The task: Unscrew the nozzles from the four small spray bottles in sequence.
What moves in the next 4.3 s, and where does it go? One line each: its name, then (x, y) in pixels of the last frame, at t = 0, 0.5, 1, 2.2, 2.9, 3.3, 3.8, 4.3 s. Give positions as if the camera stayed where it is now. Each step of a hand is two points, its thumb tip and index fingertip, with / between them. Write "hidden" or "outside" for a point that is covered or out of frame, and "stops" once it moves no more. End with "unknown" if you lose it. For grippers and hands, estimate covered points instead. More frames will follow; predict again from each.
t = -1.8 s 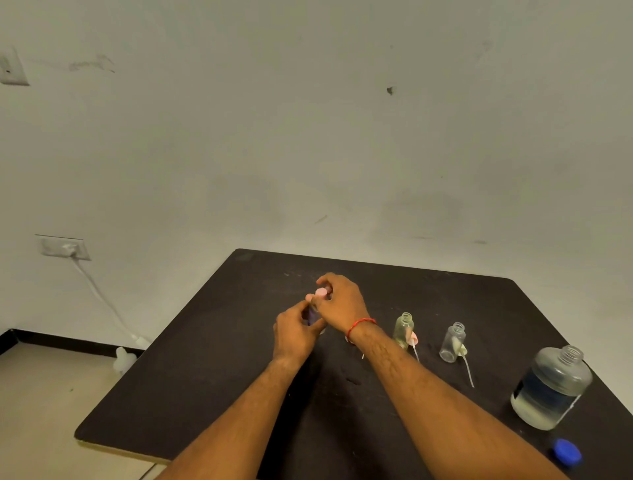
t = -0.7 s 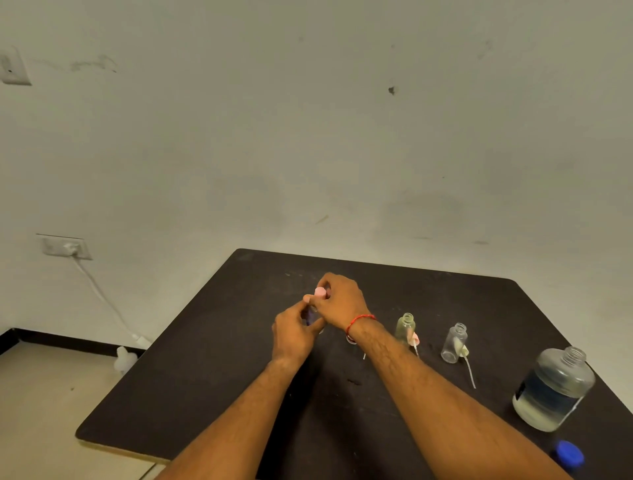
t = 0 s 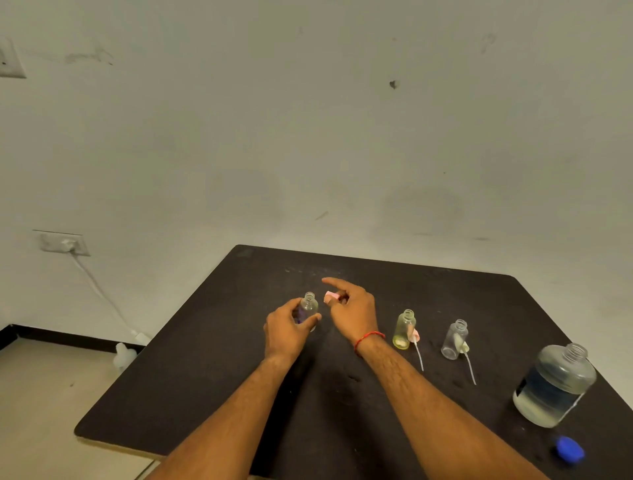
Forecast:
small pink cap: (330, 297) (326, 311) (325, 326) stops
left hand: (320, 316)/(310, 303) (317, 317)/(306, 305) (317, 321)/(306, 307) (317, 322)/(300, 299) (318, 327)/(300, 298) (312, 314)/(299, 296) (387, 340)/(376, 321) (460, 367)/(454, 348)
right hand: (328, 297)/(321, 283) (325, 311)/(325, 299) (328, 323)/(323, 325) (328, 322)/(333, 312) (329, 337)/(336, 325) (333, 332)/(340, 321) (399, 357)/(410, 335) (494, 389)/(505, 372)

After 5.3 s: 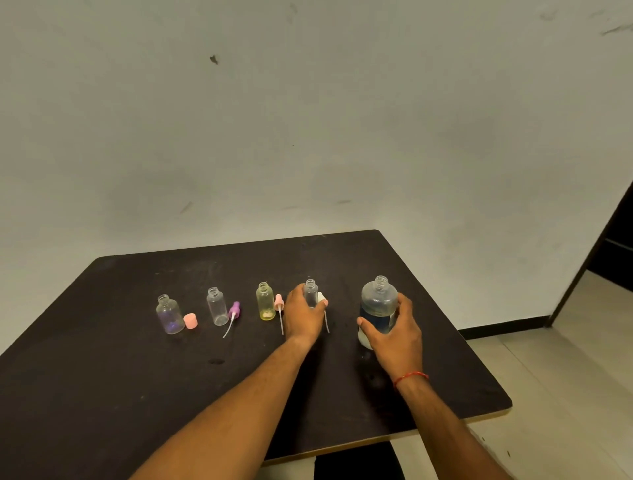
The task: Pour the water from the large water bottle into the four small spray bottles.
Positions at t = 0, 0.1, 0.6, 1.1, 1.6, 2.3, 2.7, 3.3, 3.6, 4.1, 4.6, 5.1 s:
small clear bottle: (311, 294) (311, 294) (310, 279) (298, 285) (302, 283) stops
large water bottle with blue label: (378, 312) (378, 311) (375, 310) (362, 301) (344, 282) (343, 274) (342, 268) (341, 263) stops
left hand: (324, 299)/(312, 288) (322, 298)/(314, 291) (318, 282)/(315, 275) (307, 288)/(303, 277) (311, 287)/(304, 268) stops
right hand: (357, 320)/(388, 293) (357, 320)/(387, 294) (355, 318)/(384, 293) (341, 313)/(369, 283) (333, 302)/(345, 266) (340, 291)/(342, 253) (342, 284)/(338, 245) (344, 276)/(337, 239) stops

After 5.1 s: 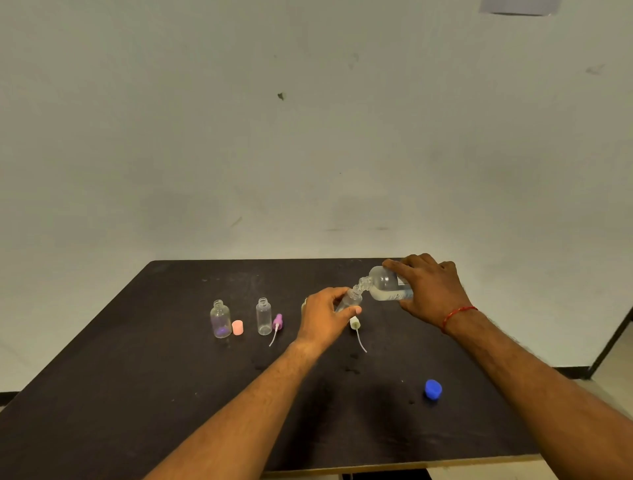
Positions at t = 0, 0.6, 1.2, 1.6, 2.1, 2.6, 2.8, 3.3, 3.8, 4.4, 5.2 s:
small yellow-tinted bottle: (307, 312) (307, 312) (307, 312) (307, 312) (307, 312) (307, 312) (307, 312) (307, 312) (307, 312) (309, 306) (312, 297)
small clear bottle: (350, 300) (353, 300) (354, 301) (349, 307) (342, 314) stops
large water bottle with blue label: (391, 284) (393, 284) (394, 290) (407, 310) (411, 320) (412, 323) (411, 324) (407, 323) (395, 320) (387, 319) (358, 295)
left hand: (358, 307)/(352, 290) (362, 308)/(355, 290) (364, 308)/(359, 289) (357, 311)/(350, 295) (349, 316)/(341, 306) (351, 319)/(344, 308) (353, 321)/(344, 309) (344, 307)/(334, 296) (315, 316)/(298, 301) (319, 311)/(312, 303) (323, 302)/(319, 283)
right hand: (395, 299)/(388, 261) (398, 297)/(389, 262) (394, 305)/(393, 269) (393, 322)/(409, 288) (396, 330)/(417, 304) (397, 332)/(418, 306) (395, 333)/(417, 308) (390, 333)/(413, 305) (379, 331)/(401, 302) (373, 331)/(391, 299) (351, 316)/(357, 273)

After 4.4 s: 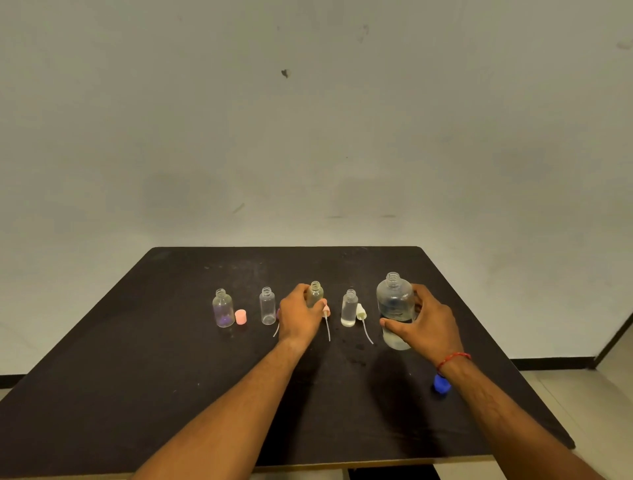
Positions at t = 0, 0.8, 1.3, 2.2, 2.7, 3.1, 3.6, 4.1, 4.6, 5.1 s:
large water bottle with blue label: (396, 311) (366, 285) (368, 281) (369, 274) stops
left hand: (324, 301)/(317, 293) (330, 293)/(325, 273) stops
right hand: (381, 323)/(401, 290) (358, 307)/(366, 263) (365, 301)/(366, 257) (375, 291)/(363, 249) stops

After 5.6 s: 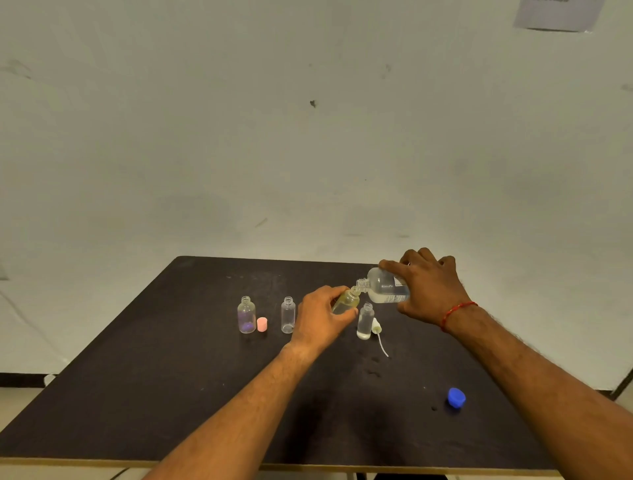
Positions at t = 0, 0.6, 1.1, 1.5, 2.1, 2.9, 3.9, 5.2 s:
small clear bottle: (288, 315) (288, 315) (288, 315) (288, 315) (288, 315) (288, 315) (290, 296) (295, 301)
small yellow-tinted bottle: (346, 301) (347, 301) (344, 304) (335, 313) (329, 315) stops
large water bottle with blue label: (389, 286) (389, 286) (399, 301) (407, 314) (407, 315) (376, 312) (340, 292) (342, 284)
left hand: (356, 306)/(350, 289) (357, 307)/(350, 288) (353, 307)/(346, 288) (342, 315)/(332, 300) (336, 320)/(324, 300) (296, 312)/(278, 296) (299, 301)/(293, 284) (307, 305)/(304, 283)
right hand: (397, 300)/(382, 262) (396, 301)/(383, 262) (390, 312)/(399, 280) (392, 322)/(410, 292) (392, 323)/(411, 294) (360, 321)/(380, 289) (333, 310)/(340, 268) (346, 301)/(333, 257)

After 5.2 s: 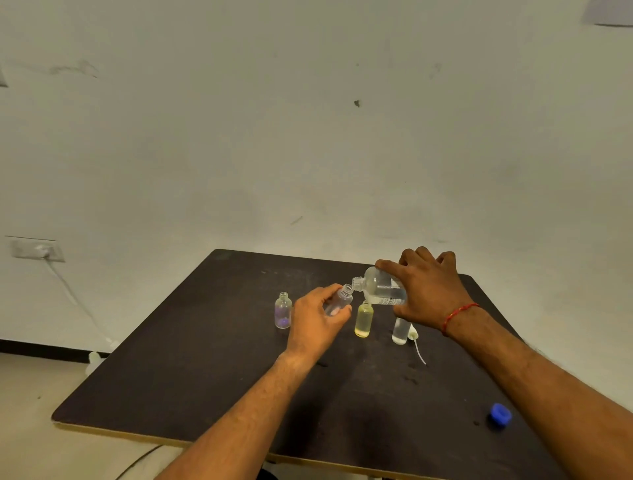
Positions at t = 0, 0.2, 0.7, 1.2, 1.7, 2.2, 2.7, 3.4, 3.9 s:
small clear bottle: (338, 301) (339, 301) (340, 301) (341, 301) (342, 302) (342, 302) (343, 303) (334, 296) (319, 303)
large water bottle with blue label: (386, 287) (385, 286) (387, 285) (387, 285) (388, 285) (388, 286) (388, 286) (394, 303) (387, 316)
left hand: (349, 305)/(347, 283) (349, 304)/(347, 282) (351, 306)/(345, 279) (349, 306)/(345, 280) (354, 306)/(348, 281) (354, 306)/(349, 282) (354, 306)/(352, 288) (340, 297)/(332, 280) (325, 304)/(316, 291)
right hand: (389, 304)/(378, 259) (390, 303)/(378, 259) (392, 303)/(378, 260) (393, 303)/(377, 259) (395, 303)/(378, 260) (395, 304)/(378, 261) (396, 303)/(379, 261) (382, 315)/(394, 282) (370, 323)/(390, 290)

